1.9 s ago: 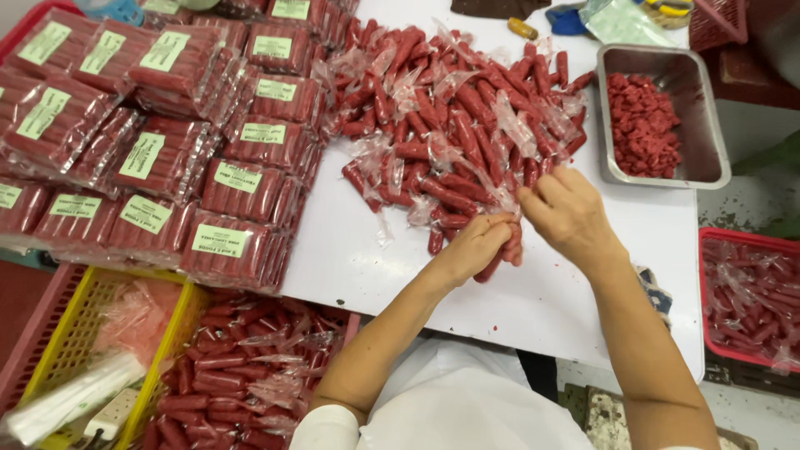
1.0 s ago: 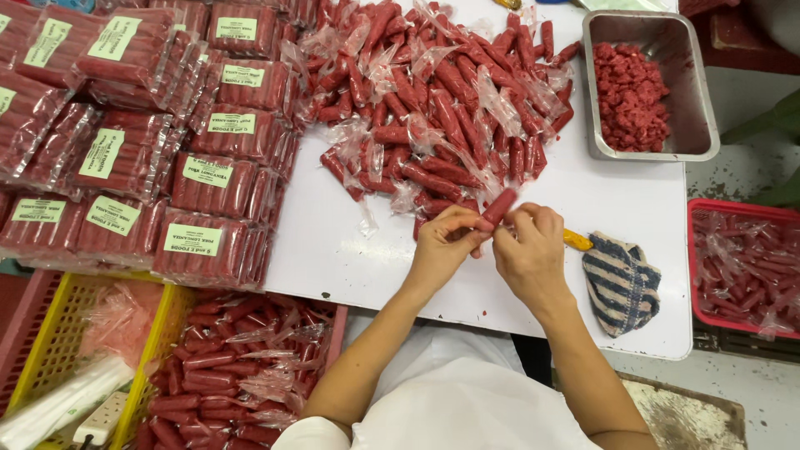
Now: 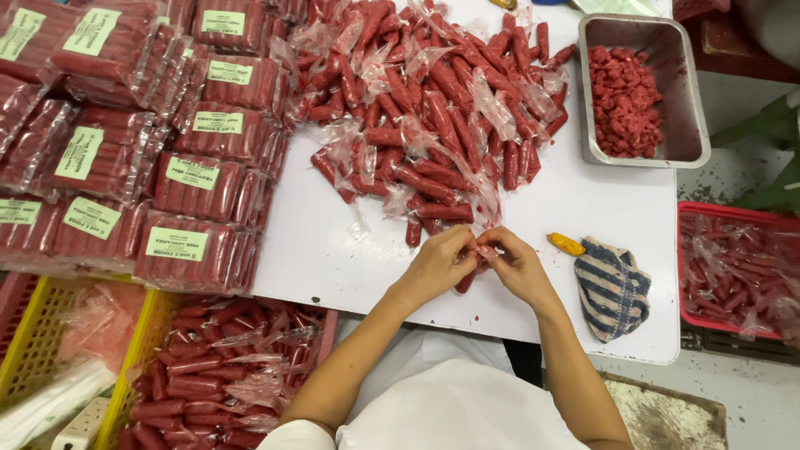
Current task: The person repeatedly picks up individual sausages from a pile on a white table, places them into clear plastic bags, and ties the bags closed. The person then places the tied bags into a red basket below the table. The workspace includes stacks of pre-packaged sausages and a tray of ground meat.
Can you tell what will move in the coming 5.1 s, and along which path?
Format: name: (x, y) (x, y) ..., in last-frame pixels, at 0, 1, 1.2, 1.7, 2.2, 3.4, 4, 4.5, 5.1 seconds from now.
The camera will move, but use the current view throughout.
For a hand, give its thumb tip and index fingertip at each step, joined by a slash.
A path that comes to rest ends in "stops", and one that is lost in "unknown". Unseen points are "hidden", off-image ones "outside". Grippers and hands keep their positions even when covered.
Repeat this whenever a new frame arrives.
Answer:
red sausage in clear plastic: (471, 271) (470, 259) (452, 260) hidden hidden hidden hidden hidden hidden
red sausage in clear plastic: hidden hidden hidden (392, 207) (499, 260) (528, 228) (454, 245) (452, 214) (455, 253)
left hand: (473, 254)/(469, 254) (475, 251)/(467, 258) (455, 259)/(460, 256) (304, 293)/(298, 281) (515, 241)/(523, 261) (554, 197)/(543, 201) (459, 218)/(463, 212) (452, 252)/(451, 243) (446, 259)/(444, 261)
right hand: (482, 248)/(478, 242) (484, 241)/(476, 248) (479, 223)/(472, 228) (408, 201)/(393, 196) (561, 181)/(547, 185) (574, 194)/(584, 186) (490, 208)/(461, 173) (460, 265)/(462, 267) (456, 260)/(450, 243)

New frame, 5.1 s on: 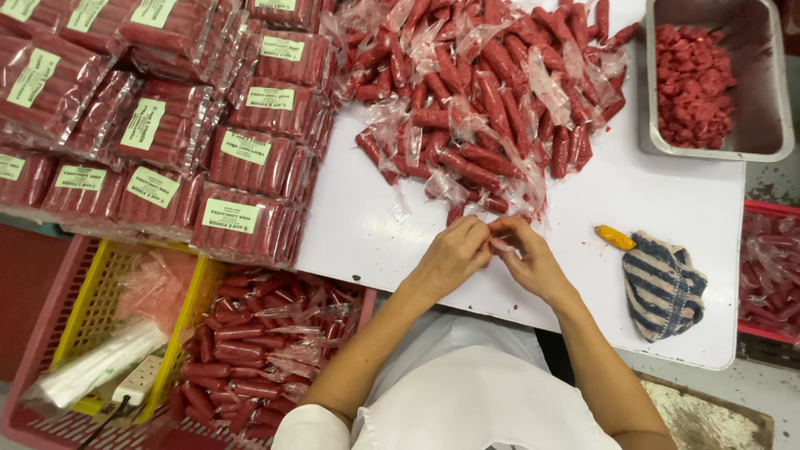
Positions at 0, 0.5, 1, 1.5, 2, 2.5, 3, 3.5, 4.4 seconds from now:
red sausage in clear plastic: (376, 156) (376, 156) (376, 156) (376, 156) (500, 239) (481, 277) (490, 218) (501, 232) (497, 229)
left hand: (488, 241)/(486, 243) (496, 238)/(501, 244) (506, 236)/(508, 234) (334, 283)/(319, 284) (516, 223)/(517, 224) (483, 248)/(478, 258) (486, 238)/(482, 230) (502, 245)/(500, 238) (475, 248)/(478, 253)
right hand: (496, 243)/(492, 225) (509, 244)/(503, 237) (518, 222)/(517, 225) (405, 190)/(409, 191) (524, 209)/(522, 197) (467, 199)/(474, 200) (492, 237)/(498, 243) (514, 240)/(504, 247) (486, 245)/(481, 241)

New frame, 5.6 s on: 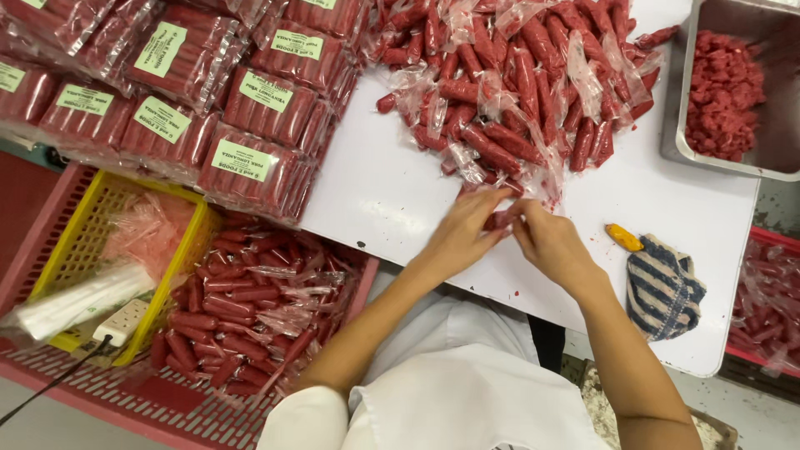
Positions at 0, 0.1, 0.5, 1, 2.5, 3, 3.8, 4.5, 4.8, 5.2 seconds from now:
red sausage in clear plastic: (500, 220) (511, 218) (523, 248) (561, 191) (508, 177) (508, 176) (499, 220) (516, 224) (517, 231) hidden
left hand: (508, 232)/(512, 189) (522, 229)/(524, 209) (543, 224)/(547, 245) (566, 177)/(581, 179) (495, 194)/(499, 193) (508, 202)/(506, 190) (493, 214)/(494, 213) (535, 225)/(526, 222) (530, 226)/(534, 225) (392, 246)/(395, 225)
right hand: (514, 222)/(514, 213) (549, 212)/(540, 203) (600, 209)/(590, 195) (578, 184)/(581, 169) (520, 192)/(512, 184) (523, 208)/(518, 204) (500, 219)/(497, 210) (540, 208)/(534, 211) (567, 185)/(569, 186) (477, 257)/(480, 248)

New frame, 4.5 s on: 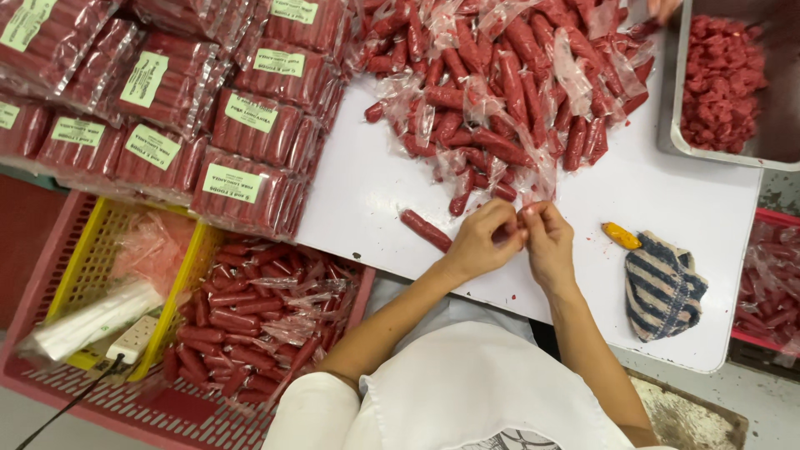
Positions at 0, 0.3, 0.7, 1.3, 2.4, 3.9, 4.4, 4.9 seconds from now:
red sausage in clear plastic: (426, 230) (426, 230) (426, 230) (494, 255) (638, 189) (540, 236) (523, 250) (544, 259)
left hand: (524, 231)/(515, 228) (518, 233)/(523, 232) (383, 259)/(384, 238) (523, 231)/(522, 250) (682, 156)/(672, 170) (542, 240)/(538, 235) (531, 233)/(531, 233) (556, 244)/(558, 241)
right hand: (530, 212)/(525, 215) (555, 190)/(557, 191) (470, 262)/(473, 253) (554, 205)/(552, 202) (740, 133)/(732, 141) (553, 238)/(545, 240) (541, 235)/(534, 229) (560, 250)/(557, 235)

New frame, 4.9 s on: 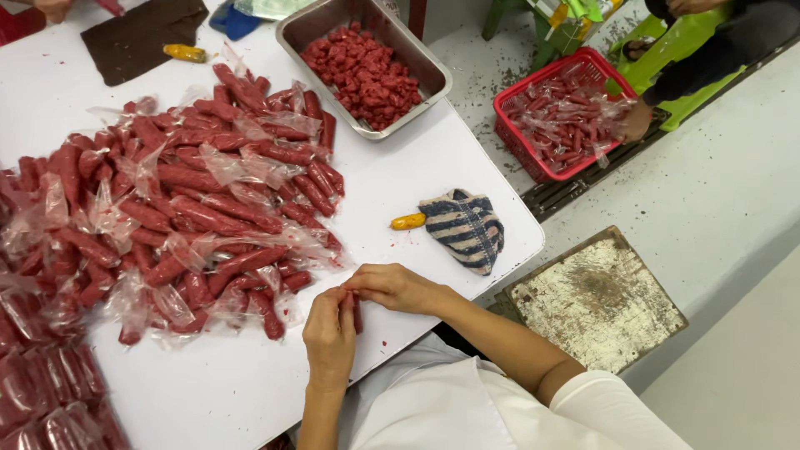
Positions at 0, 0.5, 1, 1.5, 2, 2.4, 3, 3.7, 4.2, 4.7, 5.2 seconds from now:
red sausage in clear plastic: (355, 311) (338, 319) (304, 370) hidden hidden hidden hidden hidden hidden hidden hidden
red sausage in clear plastic: hidden hidden hidden (336, 279) (339, 330) (340, 274) (376, 244) (346, 262) (342, 260) (336, 295) (366, 278)
left hand: (346, 298)/(345, 294) (347, 320)/(341, 323) (318, 362)/(318, 359) (331, 312)/(303, 279) (339, 311)/(353, 331) (342, 262)/(358, 263) (372, 207)/(367, 222) (349, 263)/(354, 265) (348, 288)/(341, 284) (341, 298)/(340, 291) (358, 274)/(357, 274)
right hand: (358, 294)/(344, 287) (332, 301)/(337, 304) (365, 244)/(363, 250) (354, 282)/(364, 275) (338, 253)/(344, 258) (349, 274)/(312, 254) (384, 185)/(385, 181) (391, 252)/(339, 224) (360, 293)/(369, 288) (353, 288)/(339, 292) (369, 282)/(366, 273)

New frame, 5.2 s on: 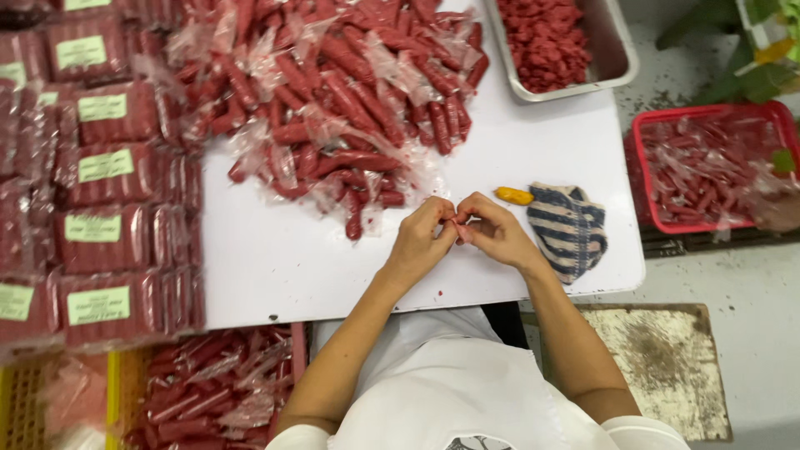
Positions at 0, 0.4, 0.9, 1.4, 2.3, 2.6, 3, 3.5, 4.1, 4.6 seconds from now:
red sausage in clear plastic: (455, 229) (424, 223) (440, 232) hidden hidden hidden hidden hidden hidden hidden
red sausage in clear plastic: hidden hidden hidden hidden (423, 240) (423, 215) (477, 217) (428, 224) (429, 227) (436, 238)
left hand: (451, 221)/(451, 220) (414, 222)/(418, 226) (451, 229)/(451, 228) (273, 325)/(255, 334) (428, 216)/(444, 219) (431, 203)/(448, 204) (499, 185)/(489, 192) (430, 191)/(419, 210) (441, 228)/(440, 227) (444, 236)/(444, 226)
right hand: (455, 234)/(455, 224) (430, 220)/(424, 214) (475, 198)/(474, 199) (414, 169)/(408, 159) (464, 192)/(434, 170) (436, 210)/(414, 183) (494, 192)/(512, 189) (507, 103)/(511, 117) (474, 224)/(466, 221) (457, 235)/(454, 241)

